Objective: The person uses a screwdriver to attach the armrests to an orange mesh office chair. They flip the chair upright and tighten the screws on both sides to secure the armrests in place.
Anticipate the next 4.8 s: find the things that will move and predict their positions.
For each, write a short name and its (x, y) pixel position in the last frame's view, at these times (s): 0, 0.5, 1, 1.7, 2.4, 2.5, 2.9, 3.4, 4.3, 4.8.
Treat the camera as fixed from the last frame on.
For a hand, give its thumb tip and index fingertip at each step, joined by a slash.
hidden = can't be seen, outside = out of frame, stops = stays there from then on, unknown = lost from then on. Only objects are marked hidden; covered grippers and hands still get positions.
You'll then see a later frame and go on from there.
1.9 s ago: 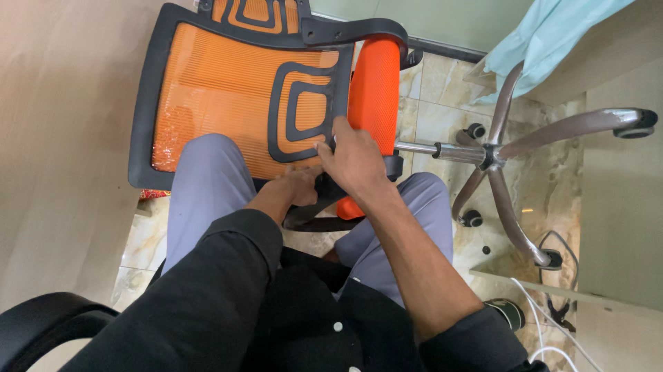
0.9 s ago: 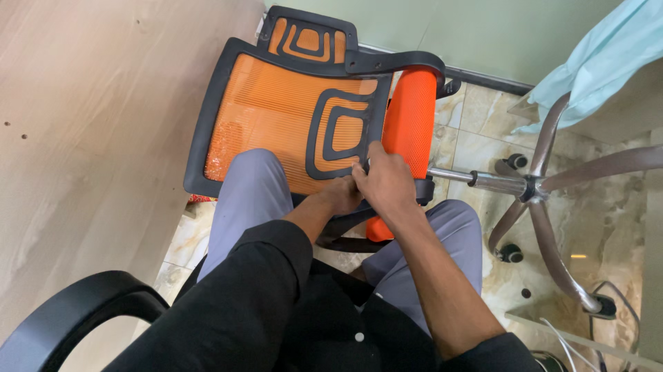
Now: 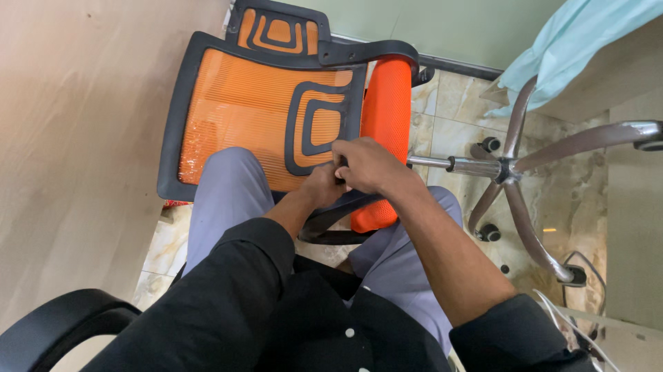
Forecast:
small dark screwdriver: (342, 165) (342, 172) (338, 173) (341, 174) (345, 182) (345, 185) (340, 175) (338, 172) (333, 164) (337, 168)
right hand: (335, 170)/(341, 161) (339, 171)/(347, 160) (333, 159)/(349, 149) (339, 154)/(348, 144) (347, 170)/(352, 166) (350, 177)/(355, 173) (345, 174)/(346, 165) (329, 163)/(342, 151) (328, 169)/(337, 155) (335, 160)/(347, 147)

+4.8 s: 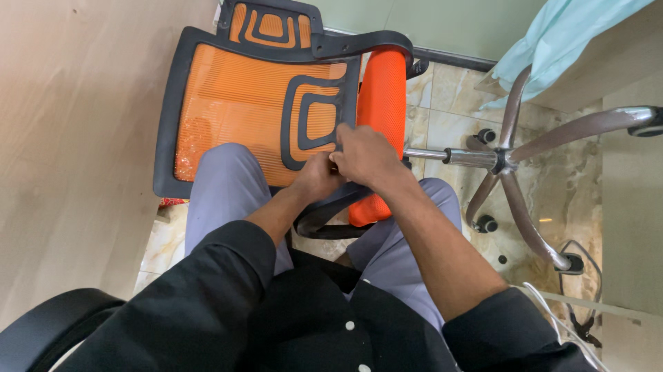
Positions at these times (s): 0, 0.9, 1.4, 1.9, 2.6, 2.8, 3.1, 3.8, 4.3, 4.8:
right hand: (333, 155)/(345, 142) (327, 160)/(342, 135) (335, 162)/(349, 144) (337, 163)/(341, 149) (342, 166)/(348, 150) (342, 159)/(351, 148) (338, 164)/(345, 146) (344, 173)/(363, 164) (344, 166)/(356, 155) (340, 169)/(351, 159)

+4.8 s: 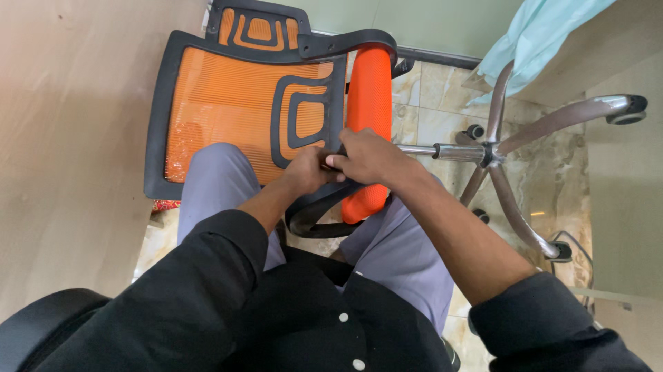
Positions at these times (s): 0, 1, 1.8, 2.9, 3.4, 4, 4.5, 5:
small dark screwdriver: (328, 163) (347, 173) (351, 174) (357, 177) (359, 171) (358, 165) stops
left hand: (344, 179)/(347, 164) (356, 182)/(359, 166) (355, 182)/(360, 169) (359, 186)/(364, 185) (358, 178)/(359, 173) (361, 174)/(361, 164) (360, 172)/(361, 162) (364, 177)/(363, 161)
right hand: (332, 163)/(343, 154) (351, 177)/(353, 167) (354, 178)/(359, 169) (363, 184)/(358, 175) (353, 149)/(372, 139) (355, 164)/(360, 152) (358, 170)/(358, 157) (357, 170)/(354, 156)

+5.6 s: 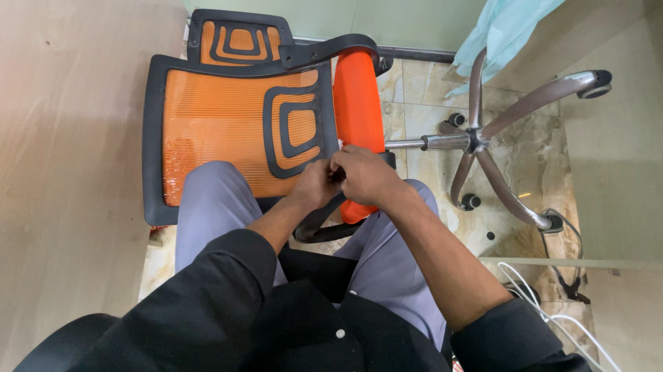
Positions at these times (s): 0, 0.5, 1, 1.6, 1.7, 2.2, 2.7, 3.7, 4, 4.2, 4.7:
right hand: (341, 179)/(336, 166) (336, 166)/(353, 158) (335, 180)/(331, 167) (333, 180)/(329, 174) (331, 176)/(332, 167) (331, 184)/(336, 168) (330, 180)/(331, 169) (333, 175)/(337, 157) (328, 164)/(347, 153) (329, 168)/(334, 156) (326, 169)/(336, 155)

